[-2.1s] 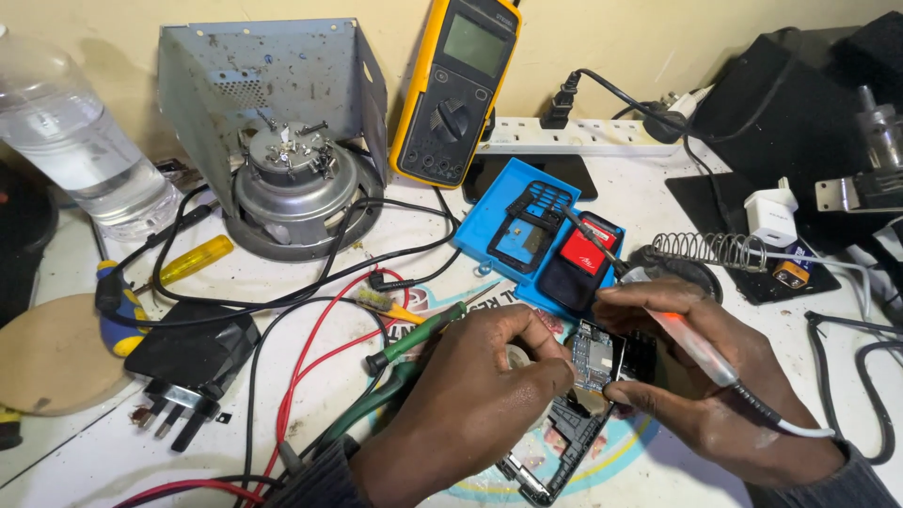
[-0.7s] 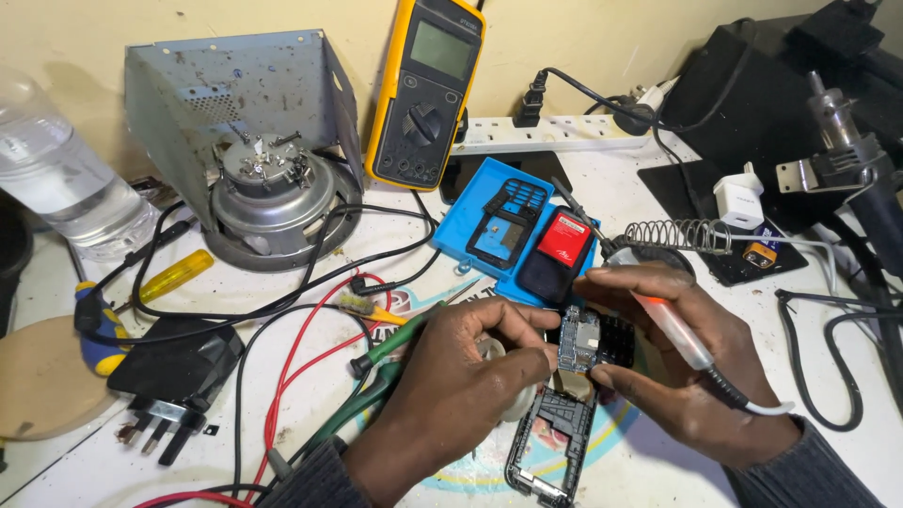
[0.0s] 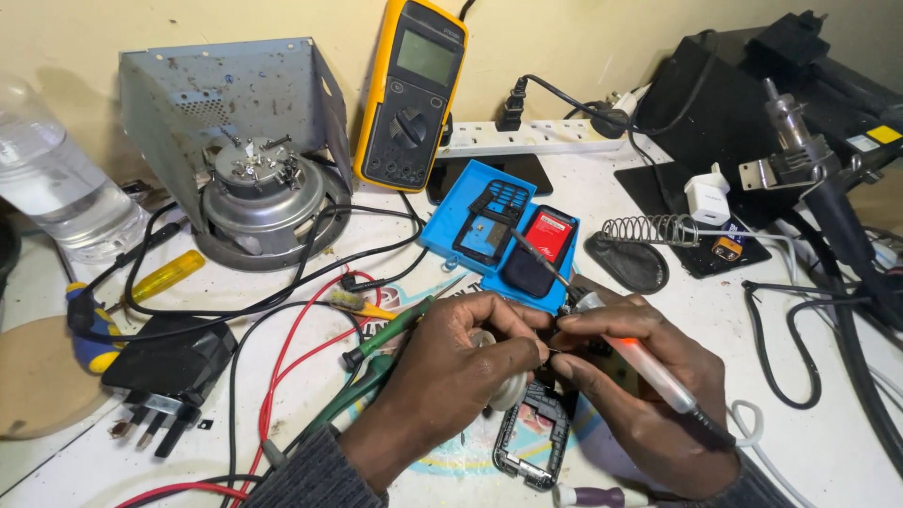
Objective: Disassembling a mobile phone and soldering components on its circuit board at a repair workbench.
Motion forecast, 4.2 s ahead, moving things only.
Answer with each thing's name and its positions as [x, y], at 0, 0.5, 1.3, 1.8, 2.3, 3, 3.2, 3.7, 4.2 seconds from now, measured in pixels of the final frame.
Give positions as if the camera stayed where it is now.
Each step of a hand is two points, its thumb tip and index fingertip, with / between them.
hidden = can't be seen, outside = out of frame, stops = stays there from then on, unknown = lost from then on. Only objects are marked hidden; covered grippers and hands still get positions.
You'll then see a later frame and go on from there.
soldering iron with translucent handle: [611, 332] [668, 324] [760, 399] [747, 400] [733, 399] [738, 409] [742, 408] [738, 407] [856, 341]
phone circuit board: [555, 339] [578, 346] [587, 348] [585, 348] [581, 345] [582, 345] [581, 345] [582, 345] [581, 354]
left hand: [540, 350]/[531, 354] [550, 355]/[532, 363] [554, 372]/[543, 370] stops
right hand: [559, 364]/[572, 322] [665, 344]/[644, 269] [776, 380]/[750, 378] [757, 380]/[745, 392] [748, 380]/[732, 390] [755, 395]/[745, 393] [765, 395]/[757, 396] [759, 397]/[752, 398] [872, 381]/[840, 356]

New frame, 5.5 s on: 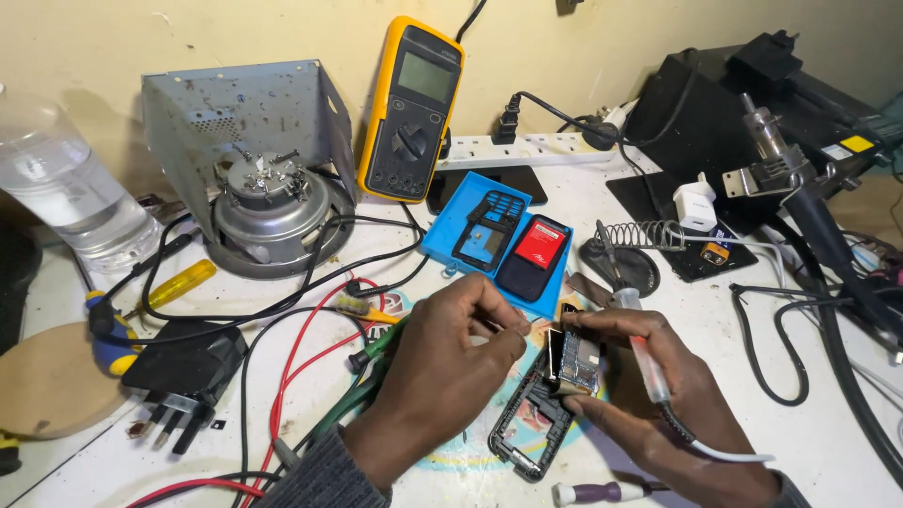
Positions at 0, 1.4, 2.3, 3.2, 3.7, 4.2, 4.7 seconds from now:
soldering iron with translucent handle: [636, 332] [641, 334] [631, 333] [622, 329] [624, 343] [605, 343] [641, 323]
phone circuit board: [578, 358] [577, 355] [571, 356] [572, 356] [572, 335] [568, 334] [579, 349]
left hand: [521, 328]/[512, 337] [508, 365]/[530, 346] [524, 370]/[527, 373] [537, 370]/[537, 370] [534, 358]/[530, 365] [532, 364]/[534, 363] [538, 367]/[536, 367]
right hand: [568, 397]/[583, 316] [571, 399]/[588, 319] [564, 394]/[576, 320] [568, 395]/[568, 322] [569, 380]/[574, 357] [566, 383]/[563, 361] [573, 373]/[591, 323]

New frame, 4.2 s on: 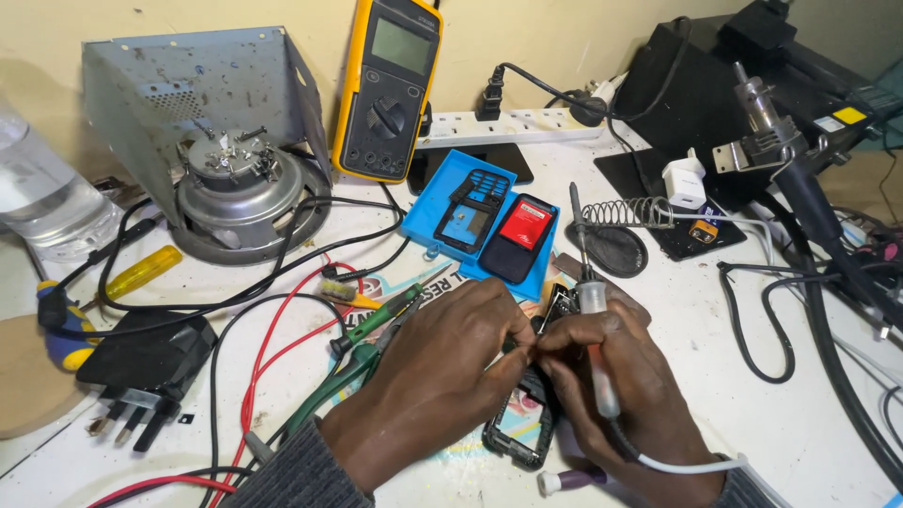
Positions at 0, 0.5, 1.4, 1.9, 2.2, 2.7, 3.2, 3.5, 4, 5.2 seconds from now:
soldering iron with translucent handle: [594, 325] [631, 303] [642, 308] [641, 315] [736, 316] [733, 370] [663, 337] [621, 349] [640, 333] [713, 379]
phone circuit board: [556, 316] [567, 332] [567, 346] [566, 341] [558, 336] [554, 330] [560, 323] [560, 323] [562, 334] [558, 338]
black phone housing frame: [525, 409] [527, 414] [534, 423] [539, 423] [552, 426] stops
left hand: [518, 348]/[520, 347] [524, 351]/[523, 351] [528, 357]/[533, 366] [528, 366]/[537, 367] [523, 367]/[529, 368] [522, 361]/[524, 361] [537, 360]/[540, 356] [534, 365]/[540, 359] [531, 370]/[537, 367] [520, 364]/[524, 363]
right hand: [554, 367]/[550, 344] [561, 356]/[579, 304] [566, 370]/[589, 327] [572, 371]/[581, 320] [780, 378]/[726, 268] [767, 373]/[741, 359] [596, 372]/[606, 346] [566, 378]/[579, 343] [570, 372]/[592, 336] [738, 392]/[730, 372]

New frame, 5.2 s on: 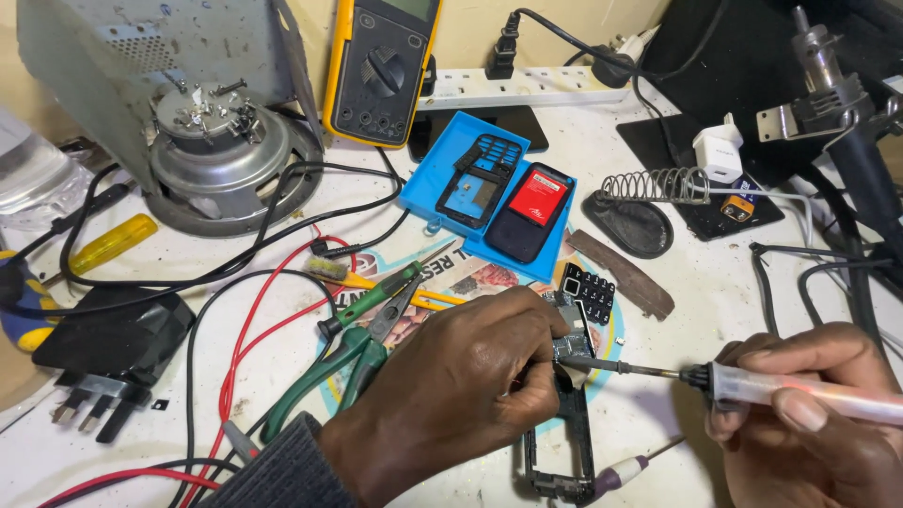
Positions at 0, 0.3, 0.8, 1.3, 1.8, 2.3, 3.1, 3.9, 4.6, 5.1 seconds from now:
soldering iron with translucent handle: [748, 387] [741, 387] [738, 397] [751, 416] [824, 391] [811, 365] [749, 394] [744, 397] [749, 400] [758, 397]
right hand: [780, 405]/[768, 379] [774, 406]/[762, 378] [777, 424]/[757, 381] [788, 416]/[743, 410] [855, 366]/[828, 382] [858, 341]/[821, 355] [747, 370]/[750, 379] [738, 369]/[737, 369] [746, 378]/[729, 374] [759, 376]/[755, 371]

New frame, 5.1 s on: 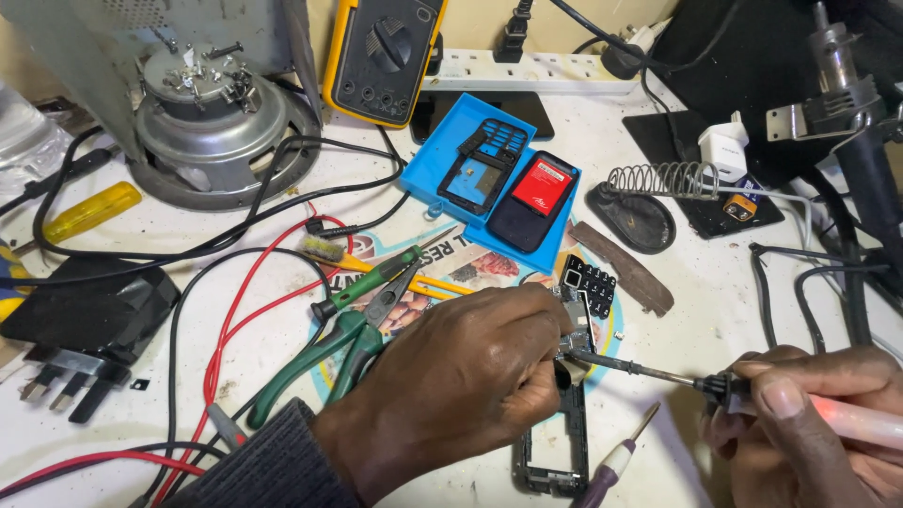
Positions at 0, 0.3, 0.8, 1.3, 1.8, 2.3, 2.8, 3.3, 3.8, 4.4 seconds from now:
soldering iron with translucent handle: [762, 399] [788, 386] [775, 342] [669, 313] [671, 312] [659, 320] [657, 321] [658, 318] [652, 323] [642, 363]
phone circuit board: [576, 329] [583, 329] [593, 333] [599, 345] [598, 341] [595, 348] [594, 340] [596, 339] [594, 342] [574, 331]
left hand: [522, 363]/[532, 360] [534, 357]/[537, 363] [547, 360]/[555, 364] [569, 365]/[566, 371] [563, 364]/[551, 371] [560, 368]/[548, 370] [542, 380]/[528, 334] [539, 365]/[526, 356] [556, 370]/[566, 360] [539, 359]/[535, 373]
right hand: [764, 378]/[759, 373] [795, 364]/[791, 375] [733, 326]/[717, 297] [588, 376]/[613, 289] [590, 377]/[615, 286] [580, 384]/[607, 293] [581, 377]/[604, 297] [580, 371]/[606, 294] [578, 377]/[600, 294] [572, 381]/[585, 352]

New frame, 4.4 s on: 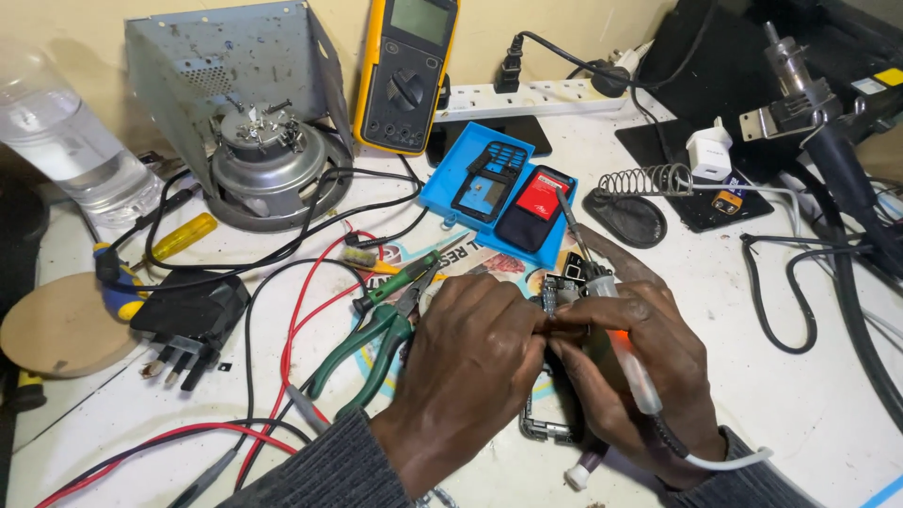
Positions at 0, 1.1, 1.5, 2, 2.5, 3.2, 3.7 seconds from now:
soldering iron with translucent handle: [612, 319] [625, 285] [621, 289] [602, 318] [609, 281] [609, 286] [611, 310]
left hand: [536, 328]/[532, 338] [540, 331]/[535, 339] [541, 328]/[529, 338] [535, 336]/[526, 337] [541, 331]/[528, 340] [530, 326]/[527, 331] [530, 339]/[541, 291]
right hand: [559, 339]/[567, 313] [580, 322]/[585, 270] [571, 327]/[577, 279] [557, 340]/[559, 321] [565, 329]/[565, 266] [565, 333]/[564, 271] [556, 347]/[572, 309]

